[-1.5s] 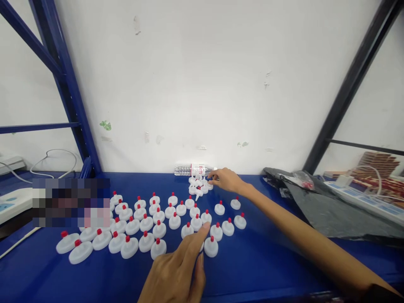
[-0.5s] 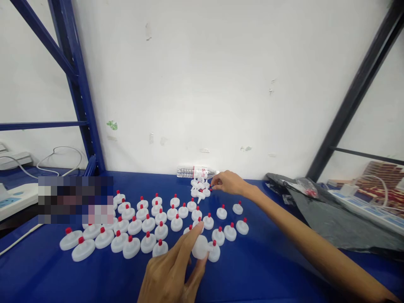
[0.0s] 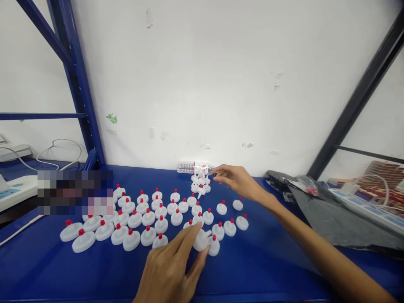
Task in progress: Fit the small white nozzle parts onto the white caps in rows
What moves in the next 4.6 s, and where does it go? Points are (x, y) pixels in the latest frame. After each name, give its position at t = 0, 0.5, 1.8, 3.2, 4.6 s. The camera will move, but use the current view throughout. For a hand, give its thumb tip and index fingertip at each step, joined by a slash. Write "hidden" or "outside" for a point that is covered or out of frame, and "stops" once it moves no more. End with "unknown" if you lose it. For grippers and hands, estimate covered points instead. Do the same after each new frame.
white nozzle cap: hidden hidden (201, 186) (196, 236) (254, 210)
left hand: (201, 246)/(203, 226) (201, 250)/(202, 229) (194, 249)/(201, 225) (202, 243)/(196, 212) (200, 253)/(198, 221)
right hand: (216, 179)/(211, 176) (203, 238)/(199, 237) (200, 184)/(201, 187) (204, 185)/(202, 185) (256, 206)/(255, 204)

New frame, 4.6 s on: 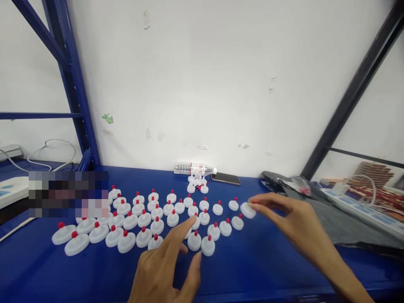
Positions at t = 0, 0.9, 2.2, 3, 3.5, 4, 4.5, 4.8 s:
white nozzle cap: hidden (205, 189) (191, 239) (194, 242) (249, 202) (245, 206) (241, 207) (241, 207)
left hand: (195, 254)/(193, 222) (188, 248)/(195, 229) (193, 244)/(195, 221) (193, 249)/(196, 225) (187, 252)/(199, 233) (185, 251)/(200, 243) stops
right hand: (250, 206)/(249, 204) (205, 183)/(204, 185) (211, 181)/(211, 183) (202, 231)/(190, 245) (251, 190)/(247, 197) (246, 199)/(243, 206) (220, 184)/(220, 187) (190, 184)/(192, 185)

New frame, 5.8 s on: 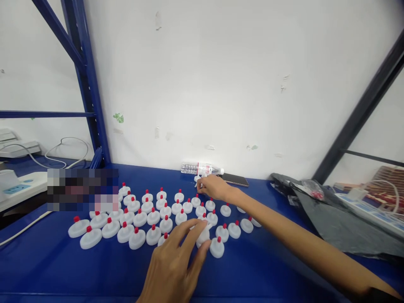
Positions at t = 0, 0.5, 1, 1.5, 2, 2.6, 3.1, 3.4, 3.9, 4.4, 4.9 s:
white nozzle cap: (203, 237) (200, 239) (201, 241) (195, 234) (179, 246) (182, 241) hidden hidden hidden hidden hidden
white nozzle cap: hidden hidden hidden hidden hidden (209, 180) (204, 243) (203, 238) (202, 236) (208, 241) (208, 244)
left hand: (203, 242)/(207, 223) (207, 242)/(204, 215) (208, 248)/(207, 221) (184, 274)/(201, 262) (188, 275)/(207, 276) (190, 255)/(206, 257) (202, 248)/(205, 225) (202, 244)/(205, 220) (203, 243)/(205, 221) (208, 247)/(207, 222) (212, 249)/(208, 220)
right hand: (201, 190)/(199, 193) (213, 222)/(210, 229) (213, 229)/(211, 237) (197, 220)/(197, 238) (173, 240)/(184, 237) (211, 176)/(212, 177) (204, 238)/(203, 242) (214, 186)/(211, 183) (218, 187)/(219, 187) (216, 238)/(216, 233) (208, 247)/(206, 250)

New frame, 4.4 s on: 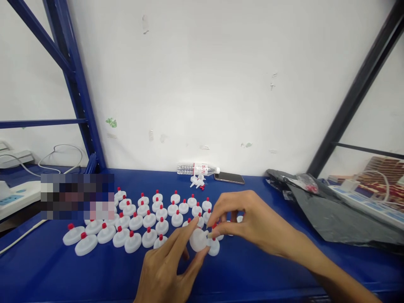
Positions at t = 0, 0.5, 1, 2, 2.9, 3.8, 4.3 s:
white nozzle cap: (199, 240) (199, 243) (222, 205) (216, 217) stops
white nozzle cap: hidden hidden hidden (200, 180) (199, 237) (195, 235) (197, 243)
left hand: (201, 245)/(199, 221) (204, 248)/(200, 219) (201, 249)/(196, 217) (195, 247)/(198, 224) (195, 245)/(199, 228) (195, 242)/(198, 222) (199, 248)/(202, 229)
right hand: (208, 236)/(207, 232) (200, 245)/(198, 248) (220, 198)/(221, 202) (202, 186)/(198, 178) (208, 180)/(210, 180) (214, 220)/(212, 222) (198, 248)/(198, 250)

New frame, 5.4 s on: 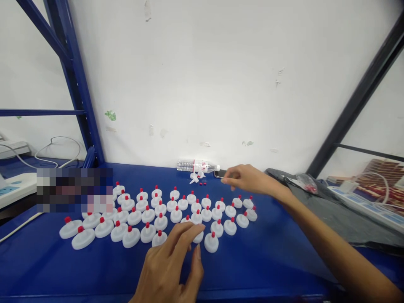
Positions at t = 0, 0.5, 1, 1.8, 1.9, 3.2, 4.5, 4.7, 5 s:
white nozzle cap: hidden (194, 177) (207, 249) (196, 236) (196, 237) (219, 196) hidden hidden (218, 196)
white nozzle cap: hidden hidden hidden (200, 174) (200, 174) (200, 174) (199, 213) (200, 238) (195, 237)
left hand: (191, 248)/(202, 228) (189, 246)/(201, 228) (195, 251)/(204, 235) (195, 243)/(199, 219) (195, 243)/(199, 219) (192, 249)/(203, 231) (200, 243)/(198, 213) (195, 243)/(202, 225) (192, 240)/(198, 225)
right hand: (223, 182)/(225, 184) (195, 182)/(196, 175) (208, 231)/(204, 232) (215, 187)/(210, 188) (216, 198)/(210, 199) (218, 198)/(219, 193) (205, 229)/(191, 191) (202, 227)/(187, 201) (206, 184)/(207, 182)

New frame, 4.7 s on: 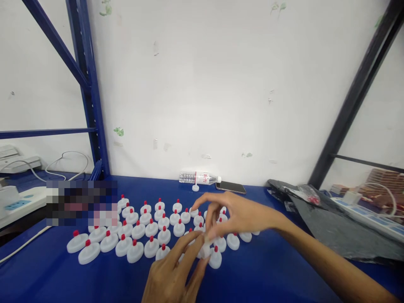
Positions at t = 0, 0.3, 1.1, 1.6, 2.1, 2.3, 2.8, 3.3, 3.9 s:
white nozzle cap: (203, 248) (199, 249) (196, 243) (207, 231) (229, 206) stops
white nozzle cap: (195, 188) (195, 188) (195, 188) (195, 188) (195, 188) (195, 188) (195, 187) (201, 240) (198, 238)
left hand: (199, 256)/(205, 237) (196, 253)/(201, 237) (200, 253)/(195, 232) (204, 259)/(197, 229) (197, 256)/(200, 230) (197, 256)/(201, 232) (195, 255)/(199, 231) (199, 253)/(202, 229) (197, 249)/(198, 226)
right hand: (205, 239)/(191, 214) (208, 196)/(209, 194) (206, 219)/(203, 221) (212, 224)/(209, 221) (227, 208)/(225, 202) (218, 189)/(218, 190) (196, 184)/(196, 184) (205, 209)/(202, 214) (206, 191)/(204, 194)

